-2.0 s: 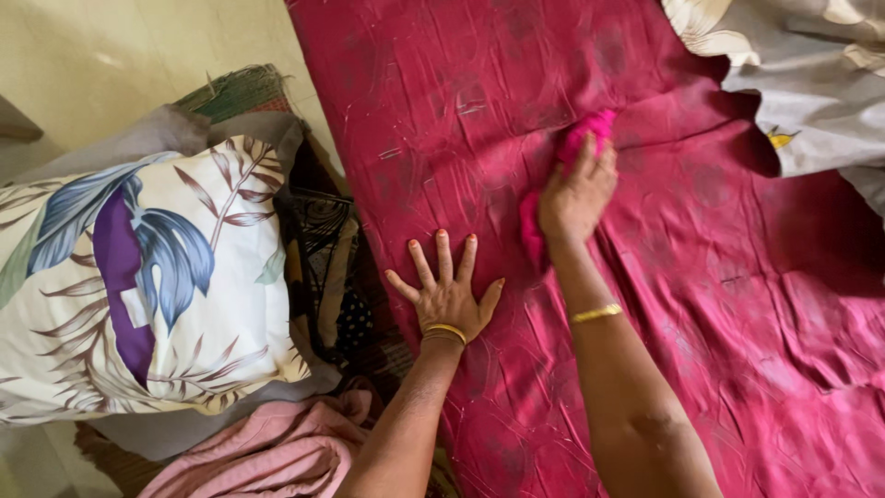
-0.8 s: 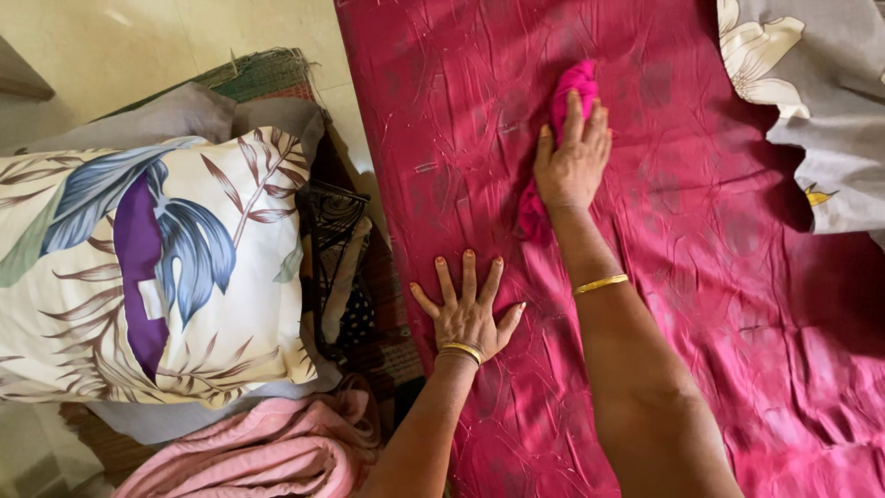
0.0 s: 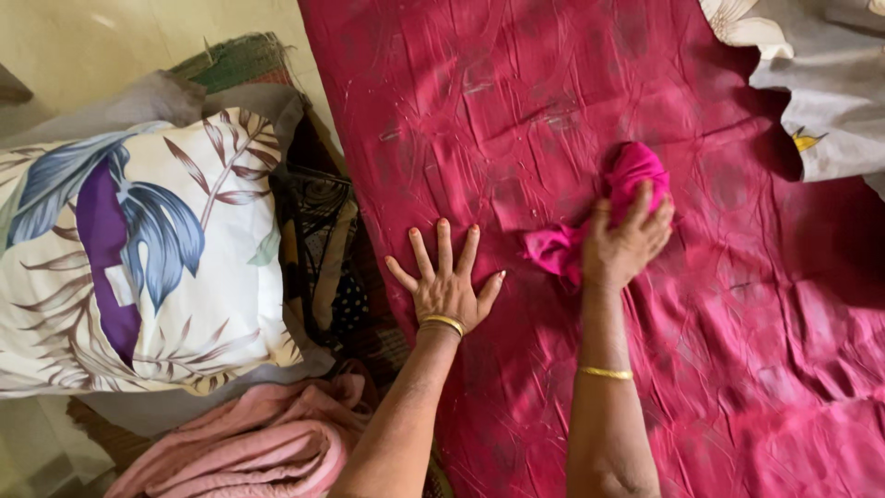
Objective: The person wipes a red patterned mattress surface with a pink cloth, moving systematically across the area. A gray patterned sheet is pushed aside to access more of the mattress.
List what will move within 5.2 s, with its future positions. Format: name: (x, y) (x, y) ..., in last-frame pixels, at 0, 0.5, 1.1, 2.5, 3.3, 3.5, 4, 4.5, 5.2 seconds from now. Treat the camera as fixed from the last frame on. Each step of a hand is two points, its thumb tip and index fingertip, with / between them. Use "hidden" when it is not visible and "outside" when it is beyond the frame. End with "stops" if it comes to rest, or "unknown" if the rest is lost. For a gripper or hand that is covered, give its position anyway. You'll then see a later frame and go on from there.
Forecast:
pink cloth: (619, 196) (496, 168) (666, 281) (438, 240) (489, 171) (454, 127) (386, 140) (389, 128) (365, 242)
left hand: (501, 277)/(472, 227) (493, 290)/(465, 261) (497, 272)/(471, 224) (458, 284)/(408, 229) (473, 214)/(497, 170) (445, 163)/(456, 129) (404, 196)/(392, 161) (420, 166)/(392, 135) (391, 268)/(390, 251)
right hand: (612, 196)/(655, 176) (494, 193)/(499, 159) (651, 274)/(702, 266) (480, 270)/(499, 228) (543, 211)/(575, 188) stops

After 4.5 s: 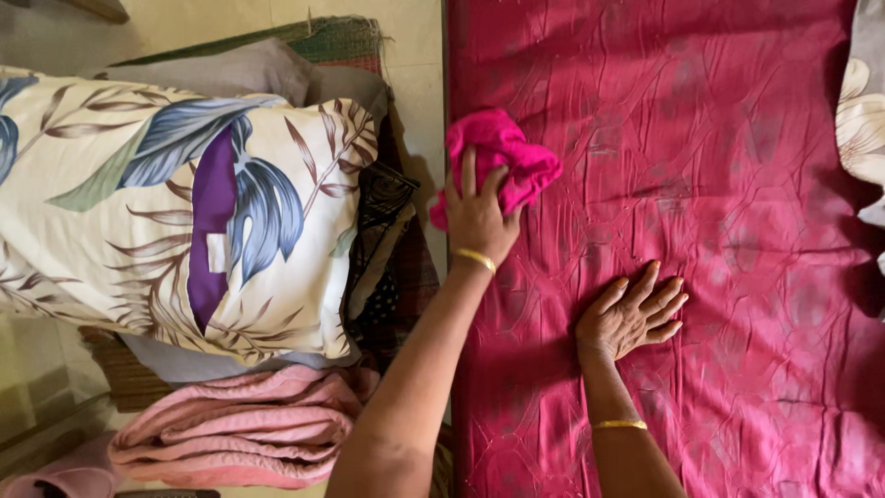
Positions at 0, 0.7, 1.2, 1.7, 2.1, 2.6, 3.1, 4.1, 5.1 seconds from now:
pink cloth: (498, 163) (442, 262) (456, 189) (458, 321) (464, 301) (459, 381) (462, 444) (463, 270) (528, 180)
left hand: (517, 205)/(500, 170) (462, 295)/(461, 276) (459, 213)/(457, 189) (472, 353)/(453, 326) (479, 321)/(463, 291) (479, 408)/(461, 378) (487, 474)/(467, 445) (495, 288)/(452, 256) (559, 239)/(561, 198)
right hand: (622, 277)/(661, 263) (622, 275)/(661, 261) (622, 275)/(662, 261) (623, 272)/(664, 259) (621, 271)/(664, 258) (541, 324)/(576, 294) (526, 336)/(560, 308) (527, 339)/(558, 310) (524, 343)/(552, 313)

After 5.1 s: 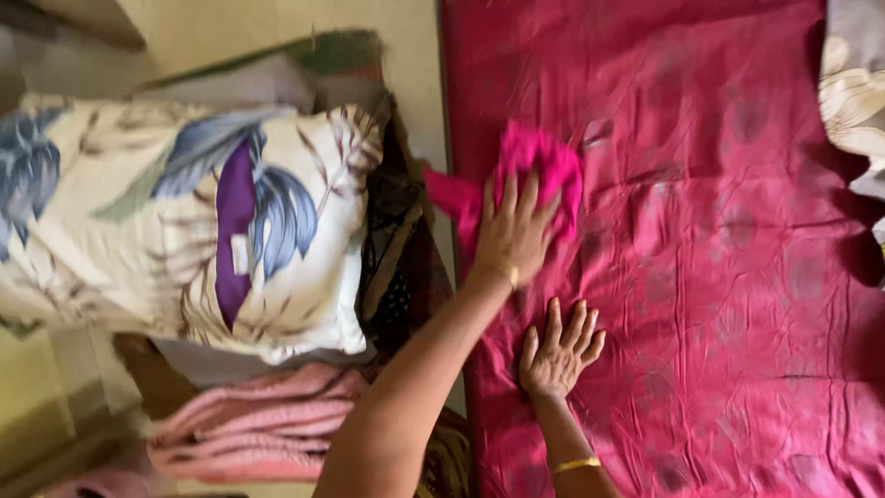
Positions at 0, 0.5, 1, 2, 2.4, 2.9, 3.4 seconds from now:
pink cloth: (526, 173) (580, 169) (576, 179) (562, 189) (565, 185) (619, 220) (793, 289)
left hand: (558, 227)/(558, 189) (576, 213)/(608, 181) (573, 261)/(592, 214) (570, 264)/(587, 218) (574, 260)/(586, 217) (627, 246)/(629, 232) (571, 107)/(559, 53)
right hand: (531, 329)/(557, 299) (530, 326)/(554, 299) (528, 328)/(551, 300) (528, 331)/(550, 304) (525, 334)/(550, 305) (630, 291)/(670, 277) (766, 281)/(820, 298)

